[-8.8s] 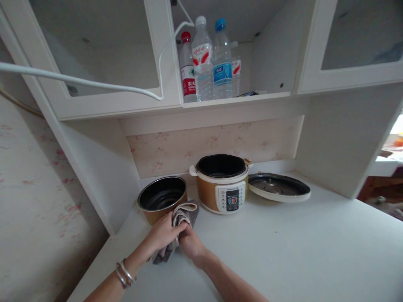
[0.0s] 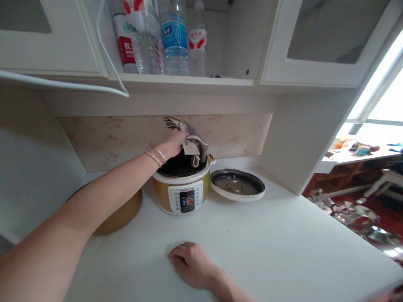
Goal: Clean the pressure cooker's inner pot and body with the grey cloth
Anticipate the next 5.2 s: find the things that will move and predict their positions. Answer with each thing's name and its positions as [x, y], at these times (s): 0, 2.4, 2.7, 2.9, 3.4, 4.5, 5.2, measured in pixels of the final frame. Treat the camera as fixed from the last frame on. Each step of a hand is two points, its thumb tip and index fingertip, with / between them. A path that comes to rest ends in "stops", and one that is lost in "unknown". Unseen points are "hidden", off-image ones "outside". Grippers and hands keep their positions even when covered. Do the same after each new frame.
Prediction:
grey patterned cloth: [191, 143] [234, 248] stops
gold inner pot with black lining: [117, 214] [103, 204] [93, 205] [81, 182] [150, 139] [179, 162] [178, 162]
right hand: [177, 258]/[170, 268] [124, 193]/[131, 182] [122, 190]/[130, 178] [120, 172]/[127, 159] [180, 129]/[181, 117] [201, 159]/[202, 150] [230, 201]/[233, 197]

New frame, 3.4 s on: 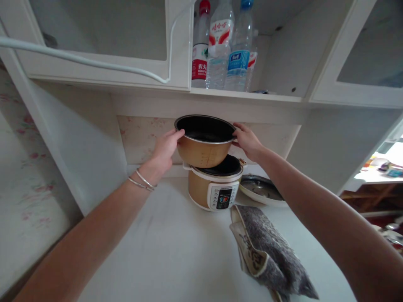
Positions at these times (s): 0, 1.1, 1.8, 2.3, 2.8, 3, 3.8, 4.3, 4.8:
gold inner pot with black lining: [205, 140] [218, 163] [217, 163] [217, 163] [217, 163] [217, 163] [217, 163] hidden hidden
white and brown pressure cooker lid: [261, 190] [261, 190] [267, 190] [278, 193] [291, 196] [282, 187] [220, 158] [214, 164] [215, 164]
left hand: [185, 131]/[185, 131] [202, 163]/[202, 163] [192, 170]/[193, 162] [192, 170]/[192, 163] [189, 172]/[192, 163] [188, 173]/[192, 163] [186, 173]/[191, 164] stops
right hand: [232, 134]/[230, 123] [239, 162]/[237, 154] [260, 204]/[263, 201] unknown

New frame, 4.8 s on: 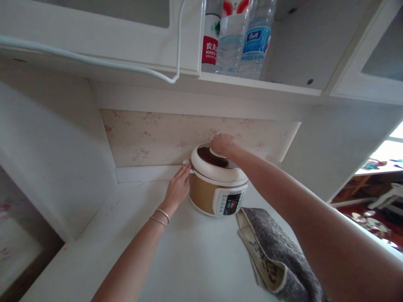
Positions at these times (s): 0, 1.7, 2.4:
right hand: [213, 142]/[216, 141] [208, 142]/[212, 146] [233, 180]/[227, 179]

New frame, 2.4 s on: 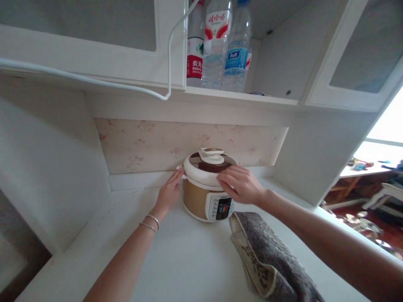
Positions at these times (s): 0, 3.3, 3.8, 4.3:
grey patterned cloth: [268, 256] [225, 171] [201, 165] [202, 171]
white and brown pressure cooker lid: [211, 167] hidden [242, 166] [242, 166]
left hand: [176, 184]/[184, 171] [212, 153]/[203, 154] [212, 143]/[210, 147] [208, 146]/[206, 153]
right hand: [221, 185]/[216, 184] [245, 182]/[240, 182] [241, 227]/[238, 231] [236, 234]/[234, 240]

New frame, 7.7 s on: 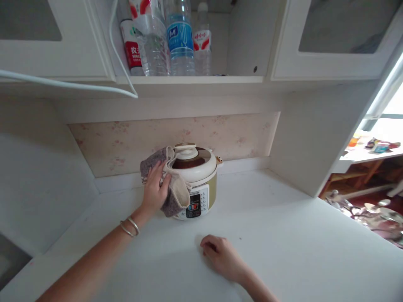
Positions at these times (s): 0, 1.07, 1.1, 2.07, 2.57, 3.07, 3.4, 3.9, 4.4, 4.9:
grey patterned cloth: [167, 182] [214, 192] [213, 196] [206, 195] [160, 194] [169, 190] [176, 186] [221, 203] [274, 241] [273, 240]
left hand: [170, 176]/[169, 162] [220, 207]/[221, 212] [220, 211]/[221, 216] [213, 205]/[220, 203] [157, 188]/[157, 184] unknown
right hand: [207, 249]/[200, 250] [207, 250]/[200, 252] [207, 250]/[200, 252] [209, 249]/[200, 251] [207, 246]/[201, 247] [206, 244]/[200, 246] [207, 245]/[200, 246] [206, 247]/[198, 248] [209, 258]/[199, 242] [206, 245]/[199, 247]

